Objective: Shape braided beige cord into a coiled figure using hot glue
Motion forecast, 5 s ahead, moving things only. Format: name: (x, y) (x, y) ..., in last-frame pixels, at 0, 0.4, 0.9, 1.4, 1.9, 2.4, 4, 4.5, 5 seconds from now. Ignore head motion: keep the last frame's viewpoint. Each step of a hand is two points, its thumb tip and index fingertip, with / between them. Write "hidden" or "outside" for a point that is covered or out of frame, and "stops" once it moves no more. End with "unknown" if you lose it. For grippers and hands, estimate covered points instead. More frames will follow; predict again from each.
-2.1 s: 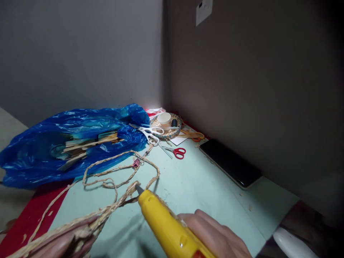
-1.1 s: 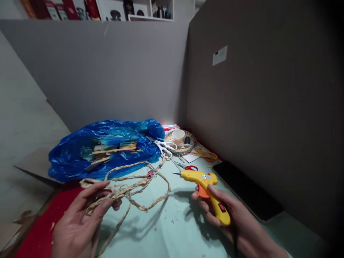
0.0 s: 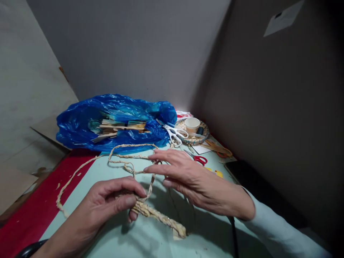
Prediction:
braided beige cord: (152, 212) (154, 204) (147, 199) (146, 200) (144, 198) (146, 220) (155, 199) (160, 203) (163, 208)
left hand: (141, 195)/(142, 198) (144, 192)/(147, 196) (140, 190)/(143, 193) (140, 190)/(141, 193) (143, 190)/(140, 187) (154, 204)/(158, 215) (153, 201)/(156, 206) unknown
right hand: (167, 179)/(151, 175) (176, 188)/(163, 193) (177, 205)/(165, 207) (178, 209)/(161, 203) (172, 210)/(159, 198) (173, 212)/(164, 211) (170, 196)/(173, 193) (172, 192)/(177, 200) (171, 200)/(169, 190)

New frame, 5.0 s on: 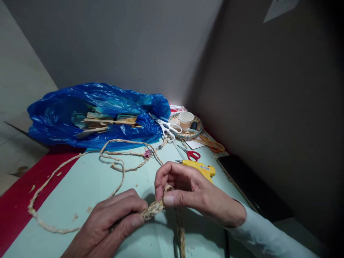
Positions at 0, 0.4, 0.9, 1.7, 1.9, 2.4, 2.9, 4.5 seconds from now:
braided beige cord: (151, 211) (147, 207) (135, 217) (130, 214) (128, 216) (127, 206) (137, 233) (143, 172)
left hand: (147, 212)/(149, 227) (150, 202)/(150, 215) (146, 190)/(144, 187) (140, 184)/(140, 180) (140, 184)/(141, 181) (137, 179)/(137, 173) (158, 200)/(148, 185) (116, 172)/(107, 195)
right hand: (159, 203)/(158, 190) (158, 189)/(153, 183) (158, 183)/(142, 178) (181, 148)/(177, 147) (201, 134)/(199, 132) (175, 155)/(176, 156) (154, 209)/(148, 194) (167, 166)/(167, 164)

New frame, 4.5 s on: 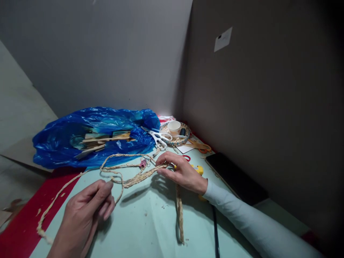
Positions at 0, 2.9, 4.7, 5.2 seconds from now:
braided beige cord: (137, 178) hidden (59, 184) (118, 194)
right hand: (158, 171)/(158, 169) outside/(109, 237) (148, 186)/(149, 188) (154, 159)/(146, 160)

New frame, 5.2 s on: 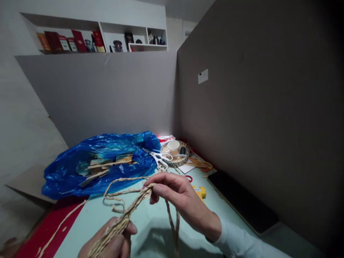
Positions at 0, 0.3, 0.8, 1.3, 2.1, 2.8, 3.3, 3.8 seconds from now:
braided beige cord: (119, 224) (149, 221) (151, 257) outside outside (136, 235) (139, 243) (142, 252)
right hand: (151, 186)/(145, 188) (162, 176)/(158, 182) (141, 218)/(147, 221) (146, 212)/(145, 211) (134, 248)/(137, 235) (143, 241)/(142, 239) (212, 179)/(208, 183) (198, 207)/(205, 209)

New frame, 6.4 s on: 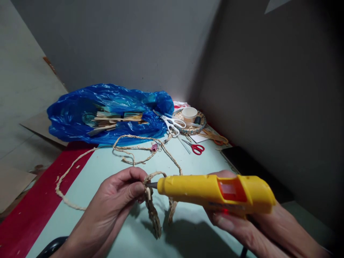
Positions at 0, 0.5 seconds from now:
right hand: (213, 219)/(198, 204) (217, 224)/(205, 204)

